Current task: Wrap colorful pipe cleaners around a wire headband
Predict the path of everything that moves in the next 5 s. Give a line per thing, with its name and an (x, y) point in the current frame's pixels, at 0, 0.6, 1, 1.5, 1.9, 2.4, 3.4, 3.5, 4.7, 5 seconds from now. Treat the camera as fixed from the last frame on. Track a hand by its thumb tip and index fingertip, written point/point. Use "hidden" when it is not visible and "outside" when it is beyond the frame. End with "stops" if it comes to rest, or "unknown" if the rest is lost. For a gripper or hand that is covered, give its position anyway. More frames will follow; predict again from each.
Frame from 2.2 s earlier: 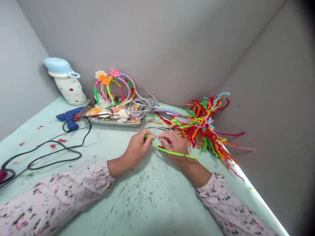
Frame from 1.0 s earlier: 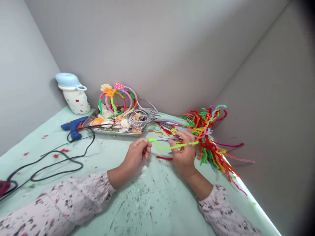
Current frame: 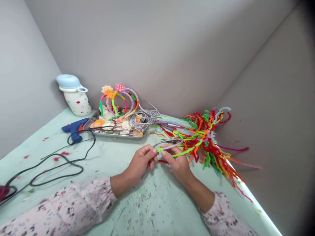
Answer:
neon green pipe cleaner: (183, 153) (185, 155) (185, 156) (186, 157) (186, 158) (186, 159) (185, 161) (185, 161) (186, 155) (186, 151)
wire headband partly wrapped in lavender: (171, 146) (172, 146) (172, 145) (172, 146) (172, 147) (173, 148) (173, 151) (173, 151) (174, 152) (174, 154)
left hand: (158, 149)/(155, 157) (157, 150)/(155, 157) (157, 150)/(155, 157) (158, 151)/(155, 157) (158, 151)/(155, 158) (158, 151)/(155, 158) (159, 153)/(156, 160) (159, 153)/(156, 160) (161, 153)/(160, 160) (164, 157)/(161, 163)

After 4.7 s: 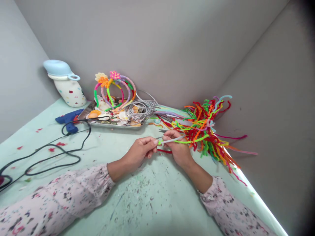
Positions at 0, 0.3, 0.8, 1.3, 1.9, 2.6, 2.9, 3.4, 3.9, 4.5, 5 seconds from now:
neon green pipe cleaner: (184, 142) (184, 139) (177, 129) (176, 128) (172, 130) (177, 131) (172, 122) (167, 123) (173, 126) (171, 124) (174, 125)
wire headband partly wrapped in lavender: (172, 140) (172, 142) (167, 134) (167, 135) (168, 135) (167, 140) (168, 136) stops
left hand: (159, 141)/(158, 148) (162, 145)/(160, 151) (157, 139)/(157, 141) (159, 142)/(159, 146) (161, 145)/(160, 147) (164, 149)/(161, 152) (160, 144)/(160, 147) (160, 144)/(156, 143) stops

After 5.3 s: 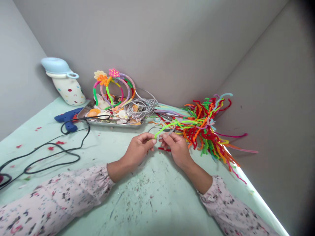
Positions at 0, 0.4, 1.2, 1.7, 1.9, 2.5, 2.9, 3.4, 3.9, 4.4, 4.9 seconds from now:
neon green pipe cleaner: (174, 123) (173, 123) (172, 121) (173, 123) (173, 123) (174, 122) (174, 122) (178, 129) (177, 129) (177, 134) (175, 132)
left hand: (158, 141)/(157, 140) (158, 140)/(156, 140) (158, 140)/(156, 139) (156, 138)/(155, 140) (156, 139)/(156, 140) (158, 140)/(155, 139) (157, 140)/(156, 138) (157, 140)/(157, 138) (155, 135)/(156, 138) (158, 137)/(156, 144) (158, 139)/(157, 144)
right hand: (163, 134)/(161, 138) (163, 134)/(161, 139) (163, 134)/(162, 141) (161, 137)/(162, 143) (161, 137)/(161, 143) (167, 133)/(164, 135) (169, 132)/(168, 135) stops

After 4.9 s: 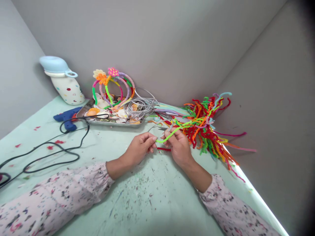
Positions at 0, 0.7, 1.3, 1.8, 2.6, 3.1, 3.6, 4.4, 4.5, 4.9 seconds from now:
neon green pipe cleaner: (175, 131) (174, 131) (178, 130) (179, 131) (180, 133) (181, 134) (183, 137) (183, 141) (183, 141) (182, 132)
right hand: (166, 133)/(166, 135) (166, 133)/(166, 134) (165, 138)/(161, 130) (160, 138)/(158, 137) (159, 138)/(158, 138) (160, 139)/(157, 138) (161, 138)/(157, 136) (162, 138)/(158, 137) (162, 138)/(158, 138) (161, 137)/(160, 131)

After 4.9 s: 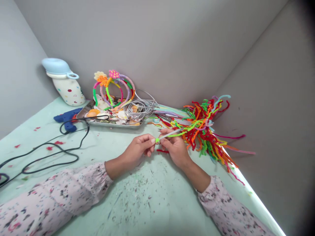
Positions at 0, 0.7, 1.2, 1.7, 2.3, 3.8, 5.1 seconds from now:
neon green pipe cleaner: (181, 134) (175, 127) (176, 128) (176, 129) (176, 130) (170, 130) (160, 120)
wire headband partly wrapped in lavender: (170, 133) (168, 130) (168, 134) (169, 135) (169, 136) (173, 139) (168, 133)
left hand: (157, 141)/(154, 145) (156, 139)/(154, 144) (157, 140)/(155, 145) (157, 141)/(155, 146) (158, 142)/(156, 146) (161, 146)/(161, 149) (158, 143)/(156, 143)
right hand: (161, 139)/(160, 133) (160, 139)/(159, 140) (159, 141)/(159, 140) (160, 141)/(160, 140) (161, 140)/(161, 142) (163, 139)/(160, 135) (163, 137)/(162, 138)

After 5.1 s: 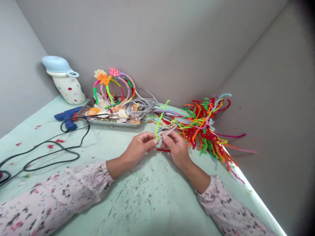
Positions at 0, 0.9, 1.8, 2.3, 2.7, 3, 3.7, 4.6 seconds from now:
neon green pipe cleaner: (161, 118) (163, 118) (163, 118) (163, 120) (165, 121) (163, 122) (174, 128) (180, 143)

